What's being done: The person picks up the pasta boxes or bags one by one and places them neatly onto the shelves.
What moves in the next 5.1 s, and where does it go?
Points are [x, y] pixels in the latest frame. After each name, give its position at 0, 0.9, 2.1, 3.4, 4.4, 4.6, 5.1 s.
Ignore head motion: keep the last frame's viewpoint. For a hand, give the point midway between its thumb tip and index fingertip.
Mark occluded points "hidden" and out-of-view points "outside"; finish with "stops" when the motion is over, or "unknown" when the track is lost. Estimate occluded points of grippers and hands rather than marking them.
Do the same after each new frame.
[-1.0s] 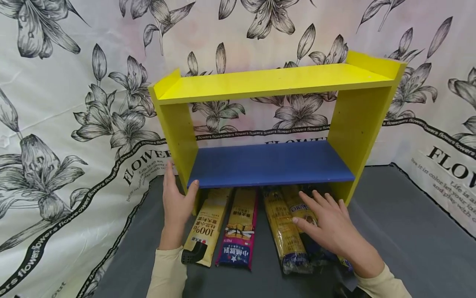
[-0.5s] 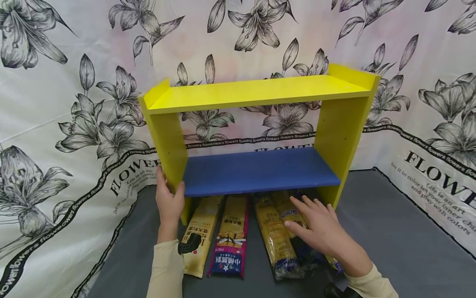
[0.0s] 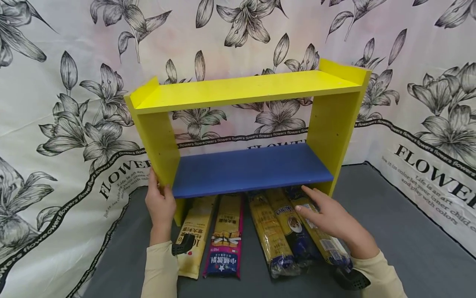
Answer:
spaghetti bag with blue patterned ends and white label: [320, 229] [313, 224] [316, 225] [319, 233] [276, 233] [274, 199] [275, 97]
right hand: [301, 196] [309, 222] [314, 220] [317, 226] [279, 219] [280, 185] [282, 85]

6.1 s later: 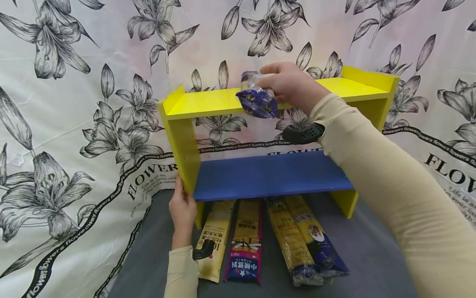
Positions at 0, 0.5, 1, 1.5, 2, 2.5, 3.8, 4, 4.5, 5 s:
spaghetti bag with blue patterned ends and white label: [255, 93] [250, 97] [242, 98] [196, 103] [184, 103] stops
right hand: [261, 79] [264, 87] [252, 98] [205, 103] [191, 104] [191, 102] [334, 171] [332, 190] [317, 215] [309, 224]

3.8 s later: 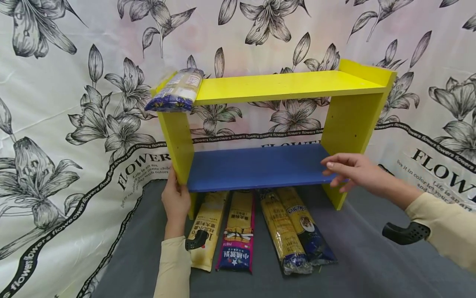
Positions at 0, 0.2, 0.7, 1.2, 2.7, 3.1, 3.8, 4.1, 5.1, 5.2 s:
spaghetti bag with dark blue bottom and oval picture: [304, 222] [304, 222] [304, 222] [302, 221] [301, 223] [308, 230] [316, 248] [315, 244] [321, 129] [315, 117]
right hand: [327, 164] [325, 183] [309, 207] [300, 215] [302, 221] [309, 229] [322, 253] [324, 251] [328, 135] [320, 121]

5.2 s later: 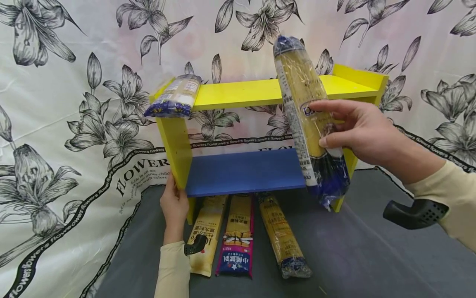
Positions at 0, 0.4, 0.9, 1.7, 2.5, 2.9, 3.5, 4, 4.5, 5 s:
spaghetti bag with dark blue bottom and oval picture: [311, 120] [295, 80] [268, 85] [254, 91] [240, 92] [222, 93] stops
right hand: [316, 124] [296, 82] [272, 71] [272, 79] [252, 96] [233, 97] [230, 97] [239, 100] [293, 129] [312, 184]

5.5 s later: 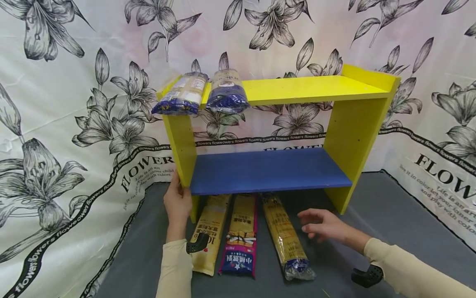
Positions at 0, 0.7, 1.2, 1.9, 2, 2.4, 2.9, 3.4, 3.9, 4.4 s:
clear spaghetti bag with blue trim: [286, 235] [285, 234] [286, 235] [291, 239] [293, 240] [297, 250] [304, 253] [299, 248] [296, 247] [297, 240]
right hand: [303, 220] [285, 231] [282, 232] [291, 237] [292, 238] [298, 245] [306, 251] [306, 251] [306, 253] [308, 246]

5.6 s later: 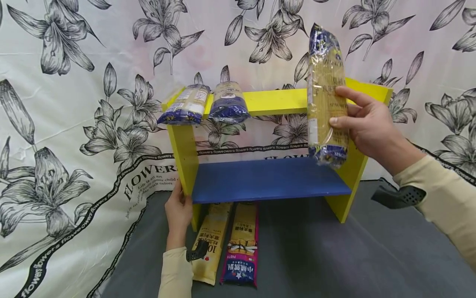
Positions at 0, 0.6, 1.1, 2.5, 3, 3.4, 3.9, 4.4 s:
clear spaghetti bag with blue trim: [327, 97] [288, 79] [275, 99] [268, 101] stops
right hand: [333, 106] [291, 78] [277, 89] [274, 105] [271, 104] [271, 104] [272, 102] [284, 97]

